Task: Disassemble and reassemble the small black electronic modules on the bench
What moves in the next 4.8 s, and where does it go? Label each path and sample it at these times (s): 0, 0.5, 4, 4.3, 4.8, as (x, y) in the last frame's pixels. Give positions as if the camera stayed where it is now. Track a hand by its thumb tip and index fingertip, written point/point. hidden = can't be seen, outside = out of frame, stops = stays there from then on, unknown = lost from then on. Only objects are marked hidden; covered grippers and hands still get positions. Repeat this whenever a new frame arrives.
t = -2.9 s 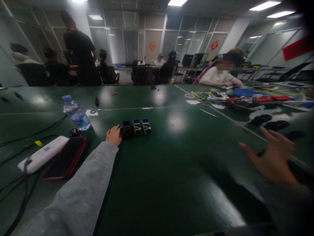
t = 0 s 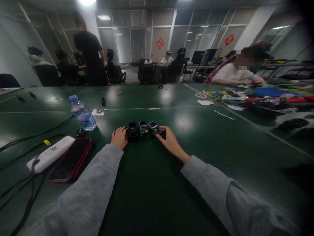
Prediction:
black module casing: hidden hidden (249, 165) (166, 142) (161, 127)
green circuit board with screen: (156, 129) (157, 129) (254, 158) (169, 140) (162, 124)
right hand: (158, 135)/(160, 128) (161, 131)/(161, 128) (253, 171)/(251, 152) (170, 149)/(169, 135) (150, 138)/(148, 127)

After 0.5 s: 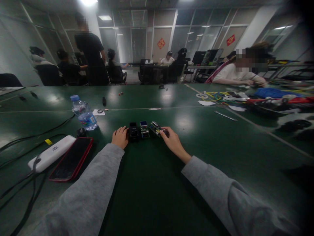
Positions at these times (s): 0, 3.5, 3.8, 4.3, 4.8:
black module casing: hidden (251, 166) (167, 143) (162, 128) (162, 128)
green circuit board with screen: (158, 129) (255, 159) (170, 140) (163, 124) (163, 124)
right hand: (162, 131)/(161, 129) (254, 172)/(253, 153) (171, 149)/(170, 135) (151, 139)/(149, 127) (148, 143)/(146, 132)

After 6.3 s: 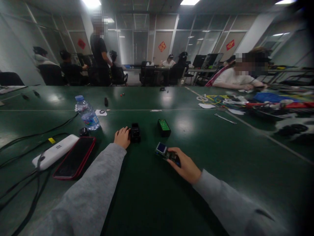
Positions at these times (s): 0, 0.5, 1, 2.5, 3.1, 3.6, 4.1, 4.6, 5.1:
green circuit board with screen: (166, 153) (212, 164) outside hidden hidden hidden hidden hidden hidden
black module casing: (135, 132) (135, 132) (135, 132) hidden hidden (204, 174) (142, 128) (147, 126) (147, 126)

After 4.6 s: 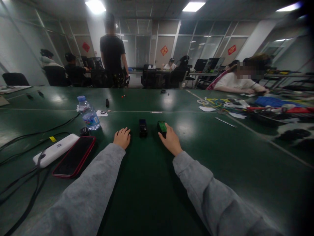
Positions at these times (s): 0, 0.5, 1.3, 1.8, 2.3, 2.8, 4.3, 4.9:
black module casing: (161, 129) (162, 129) (163, 124) (140, 135) (150, 135) (142, 136) (163, 126) (163, 126)
green circuit board with screen: (162, 127) (163, 126) (165, 122) (139, 135) (143, 134) hidden (140, 136) (146, 132)
left hand: (129, 134)/(130, 130) (129, 135)/(130, 130) (147, 136)/(148, 131) (143, 133)/(140, 129) (147, 137)/(146, 133) (139, 132)/(143, 131) (131, 129)/(142, 129) (139, 132)/(146, 131)
right hand: (160, 133)/(166, 123) (161, 132)/(165, 125) (162, 130)/(170, 121) (144, 147)/(149, 132) (148, 142)/(153, 133) (144, 148)/(146, 133) (151, 136)/(153, 127) (145, 139)/(151, 125)

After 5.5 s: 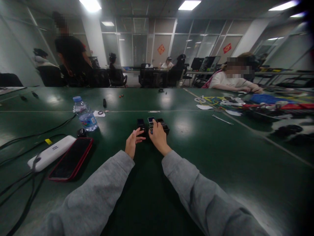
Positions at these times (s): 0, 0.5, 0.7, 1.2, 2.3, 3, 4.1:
black module casing: (162, 126) (160, 126) (162, 126) (170, 125) stops
left hand: (135, 129)/(141, 128) (133, 129)/(138, 127) (131, 129)/(136, 127) (127, 128)/(131, 127) (127, 129)/(129, 127) (129, 130)/(127, 126) (133, 136)/(133, 131)
right hand: (151, 130)/(153, 120) (159, 126)/(160, 119) (165, 128)/(165, 121) (151, 129)/(153, 120) (138, 133)/(138, 123) (137, 130)/(140, 119) (144, 128)/(143, 122)

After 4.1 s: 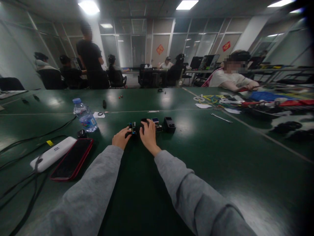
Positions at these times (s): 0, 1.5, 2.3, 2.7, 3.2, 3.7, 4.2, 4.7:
left hand: (132, 136)/(132, 131) (130, 136)/(129, 134) (125, 133)/(128, 133) (123, 131)/(128, 131) (122, 128)/(125, 126) (125, 127)/(127, 125) (131, 132)/(132, 128) (136, 134)/(134, 129)
right hand: (143, 128)/(142, 122) (140, 131)/(139, 125) (122, 163)/(111, 150) (106, 180)/(94, 166) (91, 227)/(65, 220) (117, 166)/(110, 147) (152, 135)/(149, 125) (149, 135)/(147, 127)

